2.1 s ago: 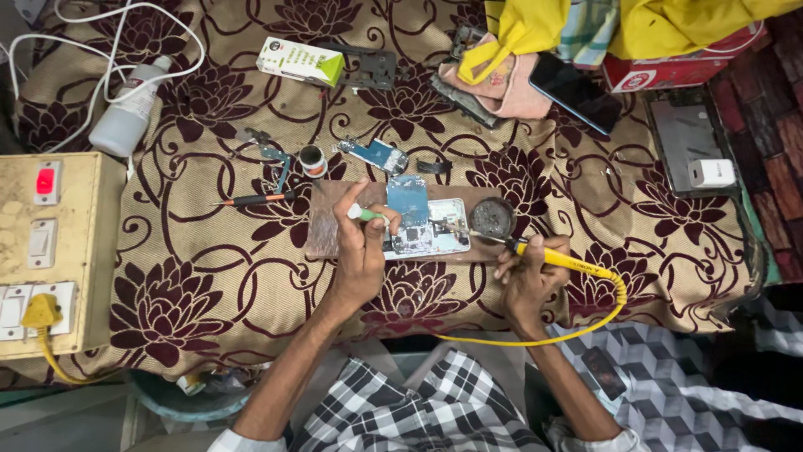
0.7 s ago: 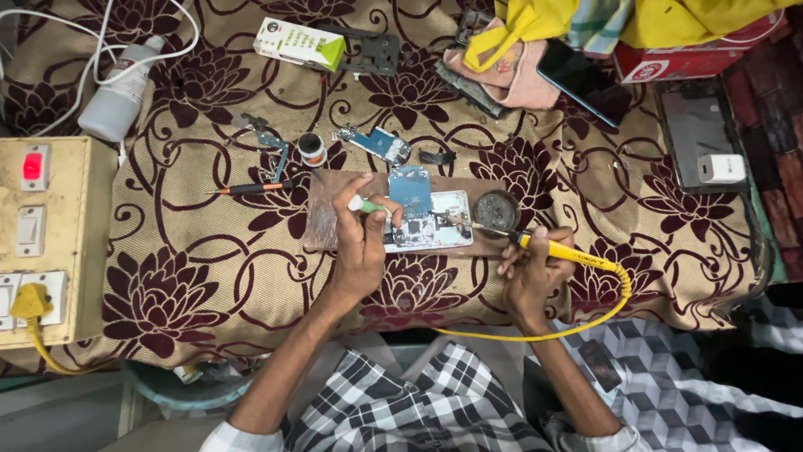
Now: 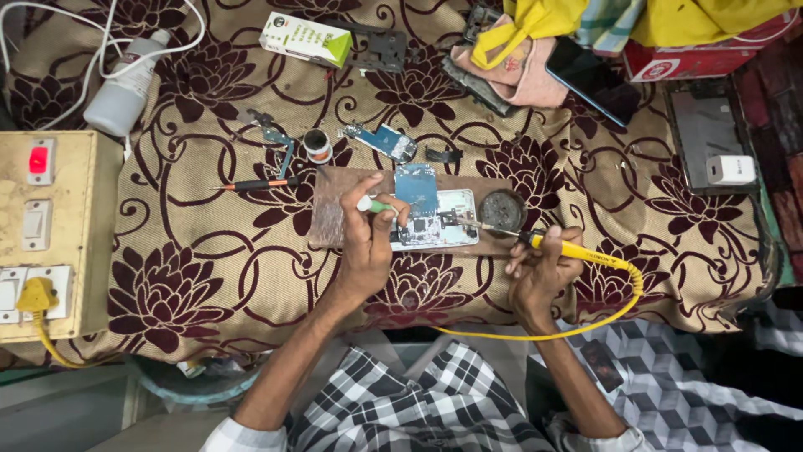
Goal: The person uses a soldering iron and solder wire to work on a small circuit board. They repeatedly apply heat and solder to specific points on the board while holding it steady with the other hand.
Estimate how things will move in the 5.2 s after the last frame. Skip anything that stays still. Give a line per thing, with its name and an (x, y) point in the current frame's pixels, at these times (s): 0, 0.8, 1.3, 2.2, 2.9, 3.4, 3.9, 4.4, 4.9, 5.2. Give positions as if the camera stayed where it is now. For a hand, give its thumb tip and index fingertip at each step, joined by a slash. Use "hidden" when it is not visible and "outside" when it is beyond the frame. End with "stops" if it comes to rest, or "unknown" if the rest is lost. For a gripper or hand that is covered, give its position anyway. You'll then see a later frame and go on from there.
yellow soldering iron: (557, 246) (555, 249) (554, 247) (555, 249) (556, 247) (556, 254) (546, 257) (546, 246) (539, 229) (562, 244)
left hand: (389, 209)/(382, 181) (390, 210)/(382, 179) (391, 211)/(382, 178) (388, 211)/(380, 178) (389, 211)/(381, 177) (386, 207)/(379, 177) (387, 209)/(382, 181) (393, 210)/(384, 184) (384, 209)/(383, 198) (388, 206)/(379, 192)
right hand: (557, 228)/(548, 241) (552, 231)/(548, 245) (551, 228)/(548, 241) (553, 230)/(546, 243) (553, 230)/(545, 239) (553, 234)/(550, 248) (541, 239)/(537, 250) (538, 227)/(538, 236) (533, 208)/(524, 228) (568, 235)/(541, 236)

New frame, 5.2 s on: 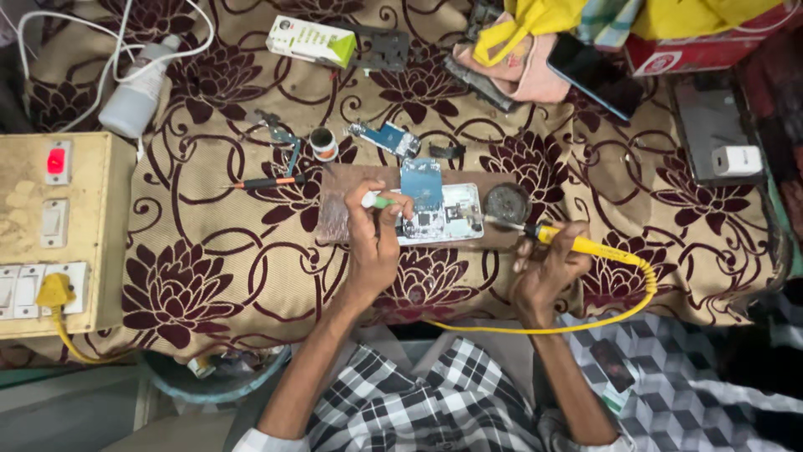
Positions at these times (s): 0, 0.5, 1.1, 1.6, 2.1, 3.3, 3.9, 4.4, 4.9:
yellow soldering iron: (565, 240) (545, 259) (583, 278) (551, 255) (541, 267) (536, 245) (552, 249) stops
right hand: (570, 231)/(544, 232) (537, 238)/(542, 243) (580, 259)/(567, 269) (544, 240)/(547, 241) (538, 253)/(535, 253) (528, 225)/(531, 239) (552, 234)/(547, 239) (544, 237)/(537, 245) (546, 234)/(537, 248)

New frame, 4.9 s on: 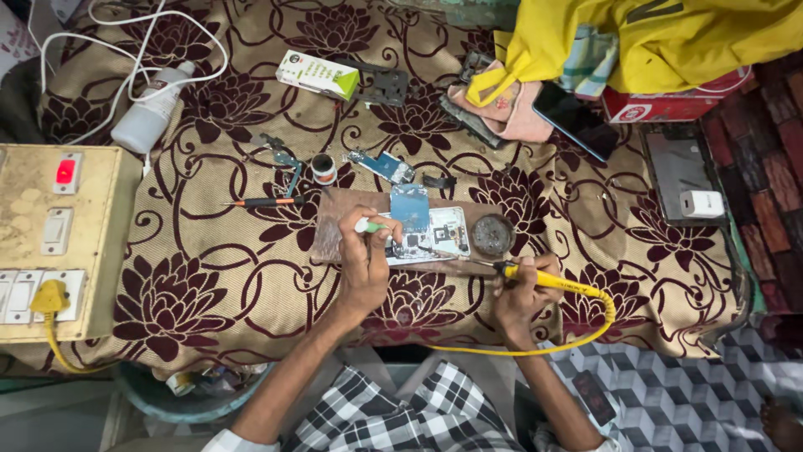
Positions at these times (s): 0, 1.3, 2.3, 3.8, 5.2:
green screwdriver with white cap: (374, 227) (396, 257) (359, 233) (362, 234) (366, 233)
left hand: (378, 226)/(377, 212) (397, 248)/(409, 250) (371, 229)/(350, 203) (376, 229)/(366, 225) (378, 232)/(367, 221)

